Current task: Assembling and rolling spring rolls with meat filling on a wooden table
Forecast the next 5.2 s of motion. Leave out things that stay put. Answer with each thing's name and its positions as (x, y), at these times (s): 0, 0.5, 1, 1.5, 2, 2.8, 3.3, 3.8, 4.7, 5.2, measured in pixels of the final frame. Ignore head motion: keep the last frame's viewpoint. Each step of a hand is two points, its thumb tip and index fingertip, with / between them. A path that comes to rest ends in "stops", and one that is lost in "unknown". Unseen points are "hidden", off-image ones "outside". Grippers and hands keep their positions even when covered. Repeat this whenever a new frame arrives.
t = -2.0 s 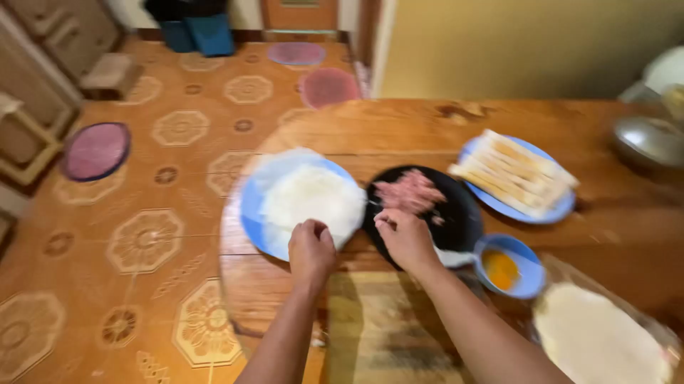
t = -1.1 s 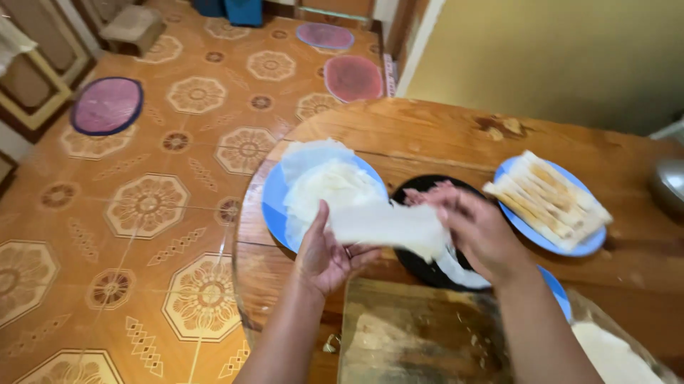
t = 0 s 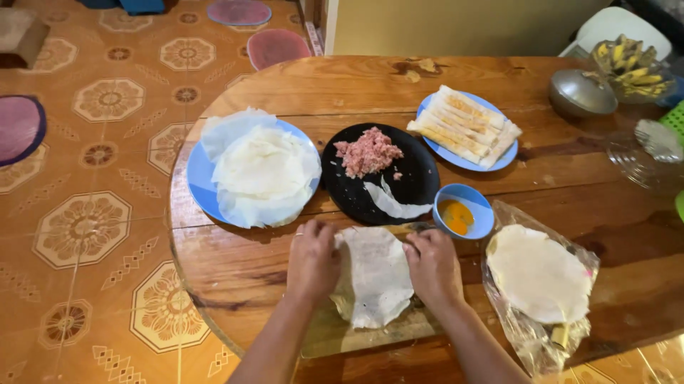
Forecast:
small wrapper scrap: (393, 206) (379, 195) (381, 182) (382, 258) (368, 290) (370, 285) (370, 285) (370, 285) hidden hidden
pinch of minced meat: hidden hidden hidden hidden hidden hidden hidden (393, 160) (374, 279) (372, 292)
left hand: (337, 253)/(337, 235) (355, 228)/(351, 220) (377, 204)/(372, 209) (371, 252)/(366, 245) (355, 283)/(355, 285) (370, 274)/(363, 280) (353, 230)/(354, 235) (354, 225)/(357, 232) (375, 287)/(367, 270) (367, 295)/(366, 293)
right hand: (405, 247)/(409, 238) (388, 208)/(395, 201) (383, 199)/(387, 198) (379, 256)/(382, 245) (378, 287)/(375, 278) (404, 183)/(404, 187) (385, 162)/(387, 160) (400, 162)/(397, 166) (382, 271)/(379, 259) (379, 292)/(380, 291)

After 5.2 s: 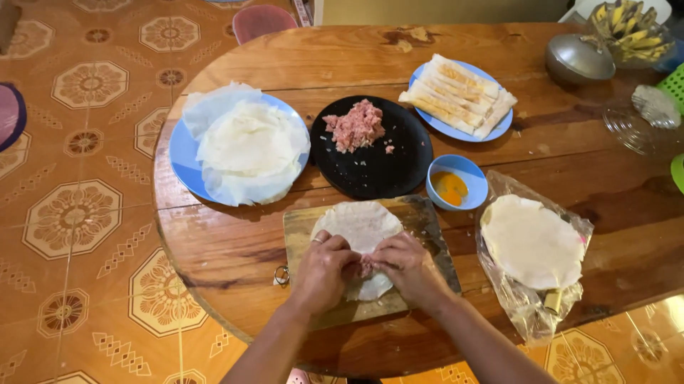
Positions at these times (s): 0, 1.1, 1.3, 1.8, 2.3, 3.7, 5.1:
round wrapper / spring roll: (358, 247) (358, 247) (358, 247) (358, 247) (361, 247) (358, 233) (361, 227)
left hand: (360, 268)/(360, 265) (367, 277)/(364, 263) (364, 274)/(367, 267) (354, 278)/(352, 267) (374, 292)/(371, 265) (358, 262)/(355, 256) (350, 243)/(345, 243)
right hand: (372, 264)/(373, 263) (376, 265)/(375, 260) (379, 270)/(375, 266) (369, 267)/(365, 257) (382, 292)/(378, 282) (367, 259)/(367, 253) (373, 237)/(369, 234)

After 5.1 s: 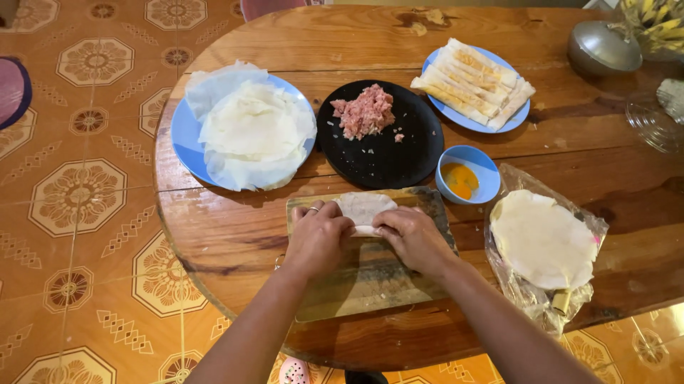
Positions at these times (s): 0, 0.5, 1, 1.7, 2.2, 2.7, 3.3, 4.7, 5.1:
round wrapper / spring roll: (364, 220) (364, 215) (382, 221) (383, 225) (385, 234) (385, 242) (387, 238) (382, 243) (381, 243)
left hand: (352, 236)/(348, 235) (359, 230)/(350, 229) (353, 233)/(374, 209) (364, 207)/(356, 201) (390, 241)/(384, 222) (391, 249)/(379, 226) (395, 255)/(382, 222) (390, 258)/(375, 221) (391, 260)/(373, 224)
right hand: (377, 231)/(373, 228) (371, 237)/(373, 228) (392, 246)/(388, 235) (390, 247)/(381, 255) (393, 275)/(393, 255) (450, 188)/(451, 179) (496, 159)/(492, 151) (380, 224)/(368, 200) (408, 295)/(402, 258)

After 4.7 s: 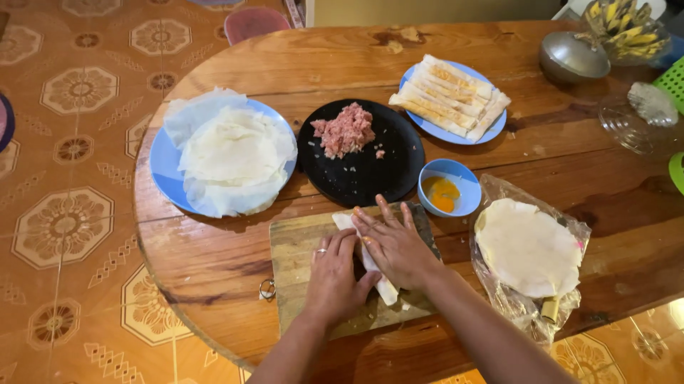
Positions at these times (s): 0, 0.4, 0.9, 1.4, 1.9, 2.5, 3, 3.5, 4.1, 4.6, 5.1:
round wrapper / spring roll: (368, 258) (367, 258) (368, 256) (377, 251) (383, 243) (387, 234) (380, 244) (367, 225) (364, 190) (424, 139) (453, 149)
left hand: (376, 273)/(360, 236) (378, 274)/(358, 239) (364, 257)/(359, 242) (371, 244)/(367, 244) (379, 249)/(378, 235) (389, 237)/(394, 231) (375, 242)/(387, 240) (374, 208)/(384, 215) (366, 184)/(366, 188) (434, 131)/(442, 132) (473, 138)/(467, 146)
right hand: (365, 239)/(352, 216) (396, 310)/(388, 273) (388, 279)/(388, 268) (384, 268)/(389, 265) (394, 261)/(395, 253) (427, 203)/(415, 207) (404, 217)/(396, 221) (387, 214)/(377, 199) (384, 227)/(378, 226) (447, 154)/(445, 150) (483, 126)/(480, 129)

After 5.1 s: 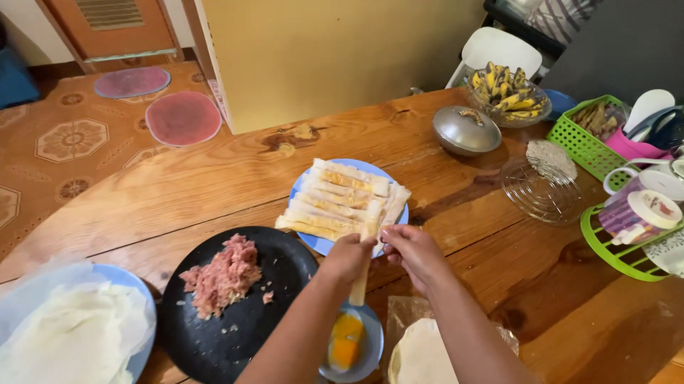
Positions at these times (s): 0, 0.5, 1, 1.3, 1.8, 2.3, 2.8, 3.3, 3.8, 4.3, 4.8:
round wrapper / spring roll: (366, 250) (387, 229) (389, 206) (388, 207) (396, 197) stops
large torn wrapper piece: hidden hidden hidden hidden hidden (67, 333) (92, 328) (26, 348) (51, 301) (102, 315) outside
left hand: (379, 241)/(376, 247) (394, 218)/(388, 219) (371, 224)/(374, 220) (372, 232)/(374, 230) (305, 242)/(297, 244) (71, 374)/(53, 377) outside outside (17, 340)/(15, 334) (35, 321)/outside outside/(89, 374)
right hand: (382, 233)/(383, 231) (392, 205)/(397, 209) (395, 194)/(402, 192) (396, 199)/(396, 196) (327, 205)/(329, 199) outside/(70, 354) (116, 285)/(119, 286) (53, 309)/(50, 298) (74, 252)/(85, 254) (127, 274)/(129, 259) (195, 326)/(192, 319)

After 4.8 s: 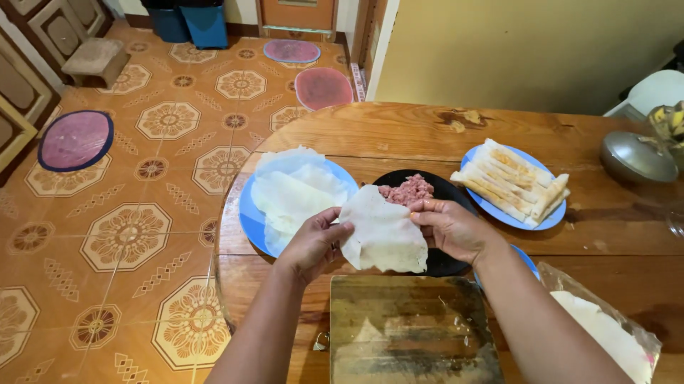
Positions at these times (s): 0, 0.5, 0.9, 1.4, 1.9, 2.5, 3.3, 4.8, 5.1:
large torn wrapper piece: (383, 231) (397, 237) (430, 228) (450, 215) (473, 227) (465, 238) (419, 259) (436, 308) (447, 310)
round white wrapper: (299, 198) (299, 198) (310, 201) (336, 201) (427, 305) (420, 349) (415, 346) (406, 343) (404, 342)
left hand: (356, 225)/(357, 215) (327, 225)/(325, 219) (299, 224)/(300, 200) (320, 181)/(315, 177) (395, 259)/(390, 267) (408, 324)/(388, 295) (398, 253)/(401, 252) (373, 314)/(366, 304) (370, 299)/(366, 291)
right hand: (413, 217)/(408, 212) (414, 230)/(411, 222) (441, 216)/(439, 209) (460, 201)/(459, 198) (485, 203)/(484, 199) (475, 211)/(474, 206) (443, 272)/(445, 270) (441, 318)/(440, 307) (452, 315)/(448, 303)

